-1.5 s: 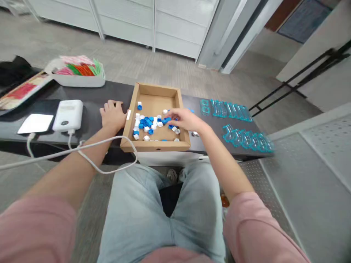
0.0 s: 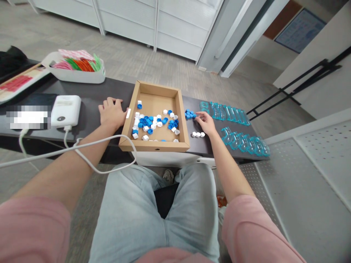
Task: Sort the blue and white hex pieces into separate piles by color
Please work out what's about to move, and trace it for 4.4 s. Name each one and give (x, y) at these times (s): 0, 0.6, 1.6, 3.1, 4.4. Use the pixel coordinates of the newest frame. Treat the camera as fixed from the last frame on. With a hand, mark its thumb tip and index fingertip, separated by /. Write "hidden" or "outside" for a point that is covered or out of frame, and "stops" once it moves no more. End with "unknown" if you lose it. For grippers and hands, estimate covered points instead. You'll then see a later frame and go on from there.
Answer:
blue hex piece: hidden (165, 121) (198, 120) (195, 120) hidden
right hand: (194, 118)/(195, 115) (165, 124)/(162, 123) (195, 122)/(198, 114) (194, 121)/(197, 118) (177, 122)/(173, 120)

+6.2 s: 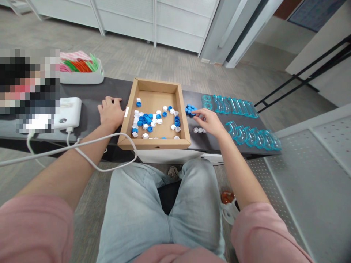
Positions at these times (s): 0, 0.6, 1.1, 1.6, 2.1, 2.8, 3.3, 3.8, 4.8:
white hex piece: (173, 126) (174, 127) (186, 113) (203, 125) (200, 126) hidden hidden (193, 125) hidden
white hex piece: (178, 129) (178, 129) (178, 129) (178, 129) (178, 129) (178, 129) (175, 129) (197, 128) (197, 130)
right hand: (193, 117)/(190, 114) (174, 127)/(173, 128) (184, 115)/(183, 113) (202, 125)/(204, 124) (193, 134)/(195, 124) (190, 126)/(187, 124) (172, 128)/(173, 130) (205, 122)/(203, 120) (195, 135)/(198, 129)

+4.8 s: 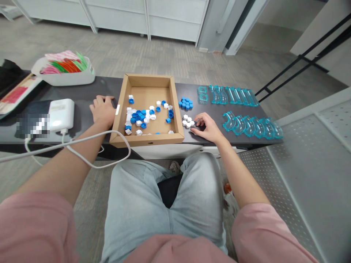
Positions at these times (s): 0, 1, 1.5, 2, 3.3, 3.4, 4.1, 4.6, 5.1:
white hex piece: hidden (153, 119) (196, 109) (199, 117) (191, 121) (191, 122) (190, 123) (190, 121) (190, 120)
right hand: (191, 129)/(194, 122) (153, 118)/(153, 117) (193, 110)/(192, 106) (197, 117)/(196, 116) (194, 122)/(190, 120) (194, 123)/(190, 117) (189, 126)/(188, 123) (191, 120)/(186, 120) (181, 136)/(184, 111)

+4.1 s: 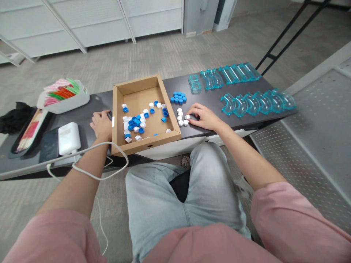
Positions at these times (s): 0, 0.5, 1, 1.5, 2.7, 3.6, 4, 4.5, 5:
right hand: (187, 120)/(185, 117) (187, 114)/(183, 114) (181, 132)/(178, 107) (179, 125)/(176, 112) (179, 124)/(175, 115) stops

